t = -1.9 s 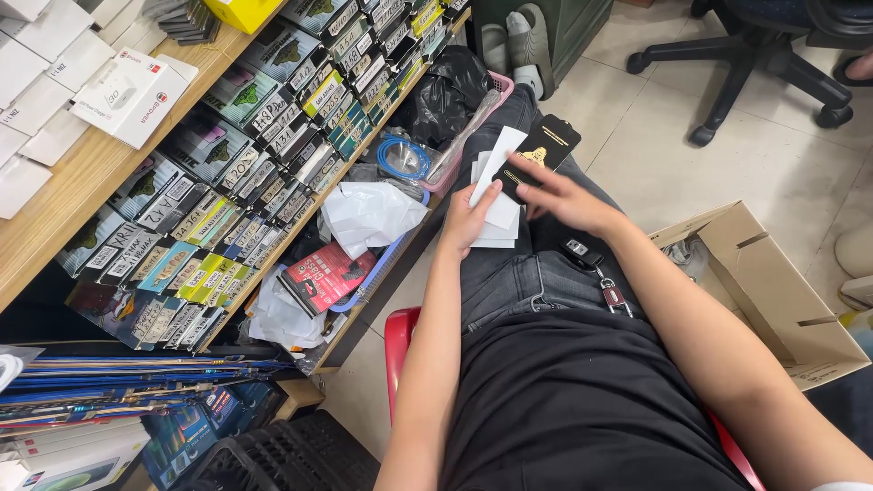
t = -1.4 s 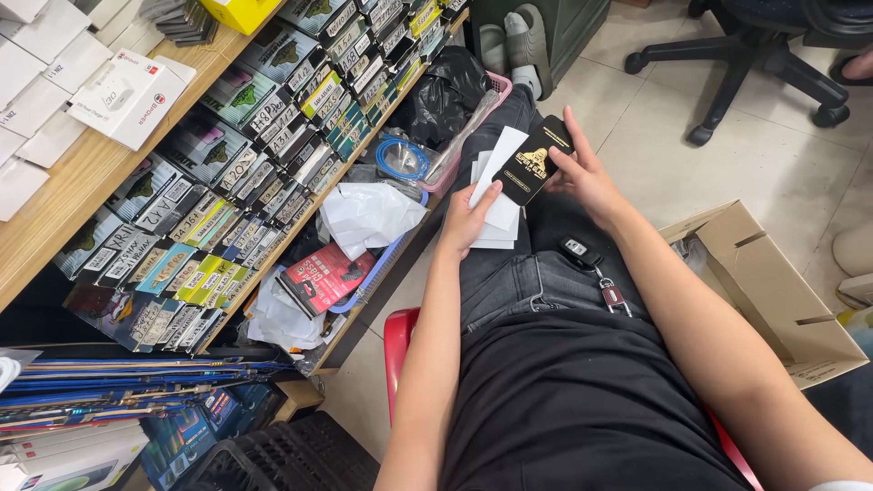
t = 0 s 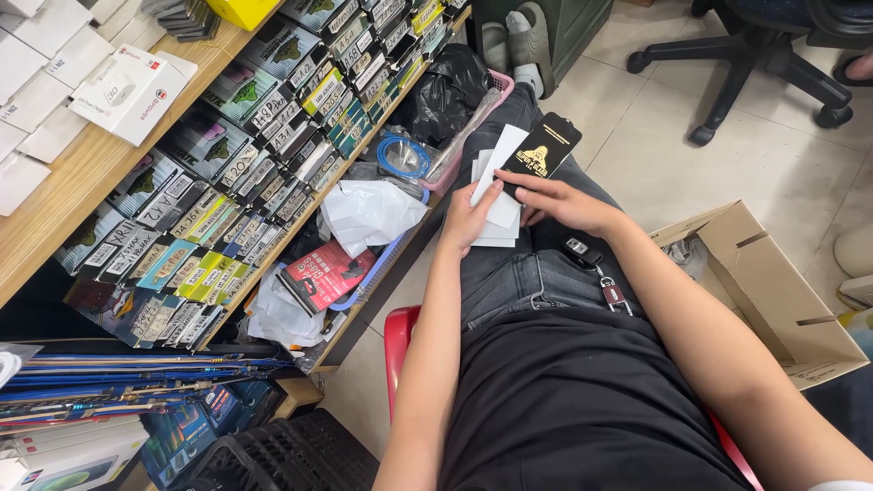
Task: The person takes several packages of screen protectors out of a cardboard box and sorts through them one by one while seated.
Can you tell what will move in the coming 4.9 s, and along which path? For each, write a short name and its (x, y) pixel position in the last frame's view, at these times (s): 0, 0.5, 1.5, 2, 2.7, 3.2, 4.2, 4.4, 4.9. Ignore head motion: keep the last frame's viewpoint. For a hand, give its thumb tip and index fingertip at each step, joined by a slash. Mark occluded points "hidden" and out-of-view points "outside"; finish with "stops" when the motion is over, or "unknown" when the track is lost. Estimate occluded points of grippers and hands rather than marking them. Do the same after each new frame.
black screen protector with gold logo: (537, 155) (532, 157) (542, 146) (560, 133) (543, 133) (547, 155) hidden hidden hidden
white paper sleeve: (499, 177) (495, 179) (516, 189) (505, 207) (511, 211) (512, 221) (512, 205) (610, 132) (715, 307)
left hand: (505, 179)/(500, 202) (504, 177)/(499, 200) (507, 177)/(513, 179) (499, 178)/(508, 196) (510, 183)/(515, 190) (520, 190)/(521, 200) (494, 174)/(503, 179) stops
right hand: (516, 192)/(498, 173) (536, 161)/(535, 125) (550, 150)/(543, 137) (565, 140)/(565, 132) (549, 153)/(546, 142) (553, 149)/(566, 114) (537, 176)/(532, 146) (654, 115)/(652, 102) (759, 307)/(759, 305)

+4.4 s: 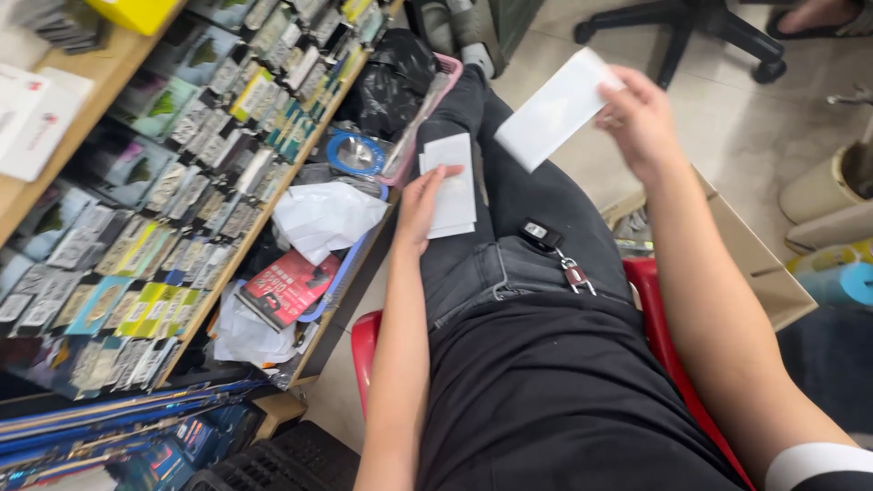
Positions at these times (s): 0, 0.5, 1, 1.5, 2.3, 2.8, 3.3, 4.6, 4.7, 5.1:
white paper sleeve: (559, 109) (679, 268) (669, 301) hidden hidden hidden hidden hidden hidden hidden
white paper sleeve: (450, 184) (452, 182) (453, 185) (461, 185) (472, 175) (476, 188) (467, 182) (465, 201) stops
black screen protector with gold logo: hidden hidden hidden hidden hidden (506, 141) (521, 116) (483, 154) stops
left hand: (442, 167)/(461, 168) (442, 167)/(460, 167) (445, 182)/(457, 168) (463, 188)/(447, 155) (460, 185)/(455, 172) (470, 190)/(466, 183) (461, 186)/(458, 180) (460, 180)/(466, 191) stops
right hand: (601, 89)/(598, 75) (719, 264)/(718, 261) (693, 292)/(730, 299) (551, 123)/(539, 119) (507, 123)/(501, 134) (513, 119)/(509, 130) (543, 104)/(539, 121) (499, 144)/(485, 114) (481, 159)/(458, 144) (487, 153)/(469, 139)

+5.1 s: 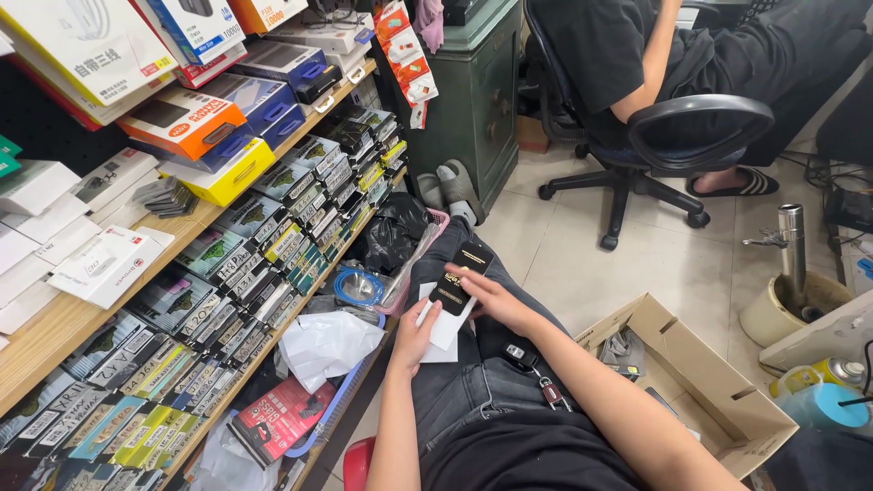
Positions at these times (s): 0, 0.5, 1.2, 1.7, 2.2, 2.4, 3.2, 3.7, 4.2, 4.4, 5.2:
white paper sleeve: (446, 321) (443, 321) (443, 318) (442, 322) (447, 326) (441, 321) (443, 321) (428, 313) (434, 316) (437, 320) (438, 324)
black screen protector with gold logo: (461, 277) (463, 275) (457, 274) (455, 277) (459, 280) (446, 277) (445, 273) (433, 270) (442, 273) (448, 274) (455, 277)
left hand: (443, 300)/(448, 307) (442, 302)/(447, 307) (432, 303)/(437, 302) (436, 304)/(442, 305) (438, 303)/(436, 299) (431, 300)/(425, 296) (434, 298)/(430, 295) (421, 295)/(424, 294) (426, 297)/(430, 298) (433, 298)/(436, 299) (428, 303)/(433, 305)
right hand: (461, 278)/(447, 268) (448, 306)/(432, 296) (449, 300)/(436, 296) (453, 283)/(442, 270) (465, 273)/(468, 244) (433, 317)/(422, 296) (448, 289)/(436, 276) (443, 310)/(429, 297) (459, 274)/(457, 251) (456, 280)/(455, 254) (441, 314)/(427, 292)

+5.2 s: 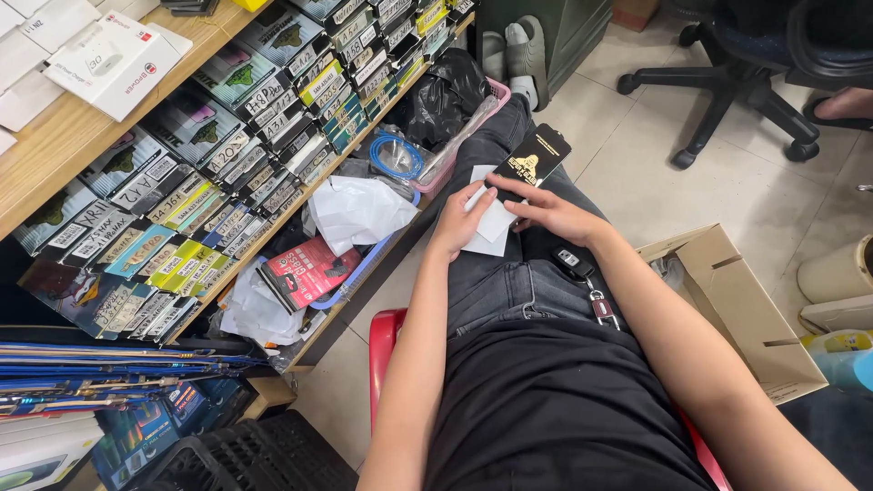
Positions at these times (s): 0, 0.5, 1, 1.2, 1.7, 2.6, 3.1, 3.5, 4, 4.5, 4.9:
white paper sleeve: (492, 214) (496, 210) (495, 210) (494, 212) (496, 227) (500, 217) (497, 218) (494, 213) (494, 218) (490, 216) (591, 149)
black screen protector with gold logo: (528, 164) (522, 163) (519, 160) (520, 160) (510, 172) (527, 155) (526, 158) (520, 161) (511, 166) hidden hidden
white paper sleeve: (486, 235) (484, 233) (484, 233) (484, 233) (477, 180) (480, 181) (479, 181) (475, 179) (477, 178) (479, 168) (481, 200)
left hand: (487, 188)/(489, 192) (494, 187)/(496, 191) (494, 185)/(496, 192) (498, 186)/(500, 193) (496, 178)/(508, 190) (499, 190)/(502, 202) (498, 191)/(499, 202) (492, 186)/(495, 197) (499, 190)/(499, 202) (489, 186)/(494, 192) (476, 179)/(494, 182)
right hand: (504, 203)/(489, 175) (531, 164)/(537, 130) (542, 157)/(567, 121) (537, 159)/(537, 148) (515, 177)/(515, 169) (530, 173)/(532, 158) (525, 174)/(558, 124) (535, 165)/(539, 146) (524, 176)/(525, 160) (509, 188)/(507, 177) (634, 130)/(637, 121)

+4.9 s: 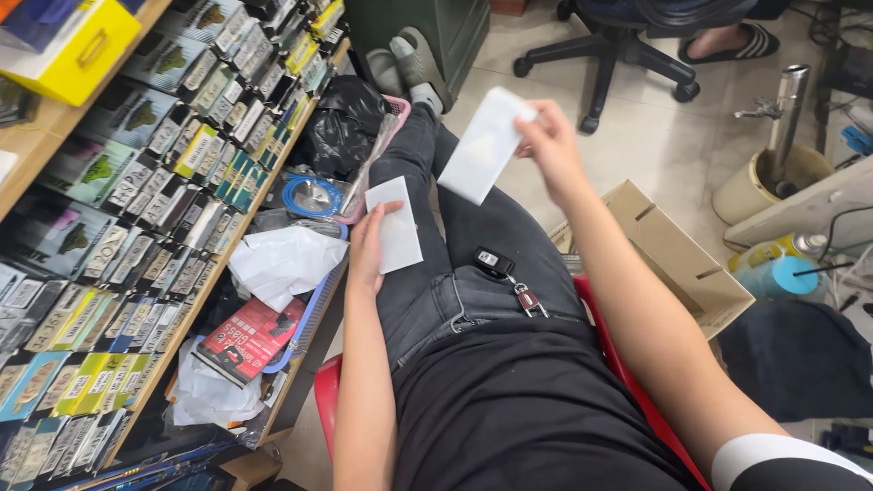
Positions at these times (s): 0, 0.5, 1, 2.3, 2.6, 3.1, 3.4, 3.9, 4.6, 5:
white paper sleeve: (486, 146) (632, 220) (629, 308) hidden hidden hidden hidden hidden hidden hidden
white paper sleeve: (394, 224) (395, 225) (398, 227) (409, 228) (419, 234) (422, 237) (416, 233) (405, 224) (405, 235) (398, 231)
black screen protector with gold logo: hidden hidden hidden hidden hidden (440, 181) (434, 170) (468, 153) (430, 193) (419, 186)
left hand: (382, 205)/(402, 202) (385, 207)/(403, 205) (390, 212)/(405, 207) (404, 228)/(389, 190) (417, 234)/(402, 198) (425, 234)/(427, 218) (417, 227)/(422, 214) (400, 219)/(405, 209) (405, 221)/(412, 212) (398, 219)/(406, 210)
right hand: (518, 120)/(519, 110) (666, 215)/(670, 211) (651, 321)/(656, 313) (433, 189)/(422, 177) (436, 181)/(432, 192) (453, 165)/(451, 177) (435, 180)/(452, 197) (484, 145)/(482, 158) (442, 182)/(433, 149) (421, 216)/(398, 209)

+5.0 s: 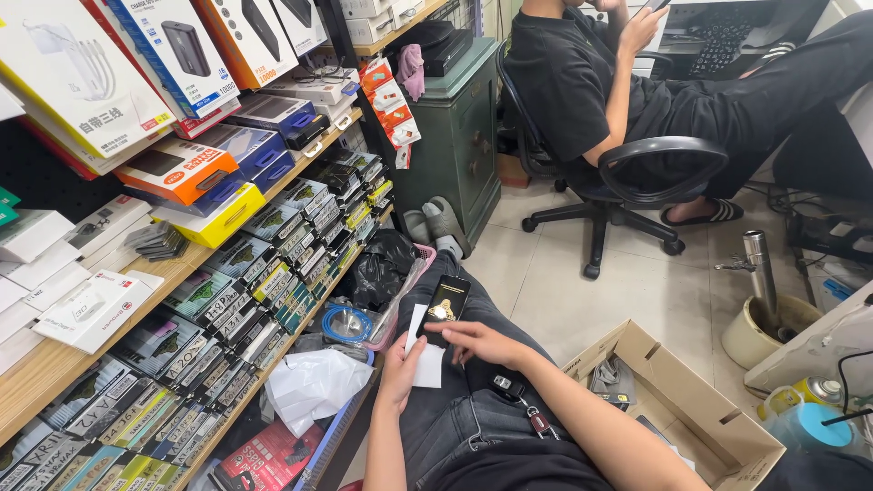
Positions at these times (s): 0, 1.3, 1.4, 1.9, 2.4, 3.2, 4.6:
right hand: (444, 334)/(425, 329) (446, 336)/(431, 312) (441, 354)/(421, 338) (451, 326)/(443, 299) (455, 311)/(453, 281) (458, 311)/(457, 286) (439, 347)/(427, 342)

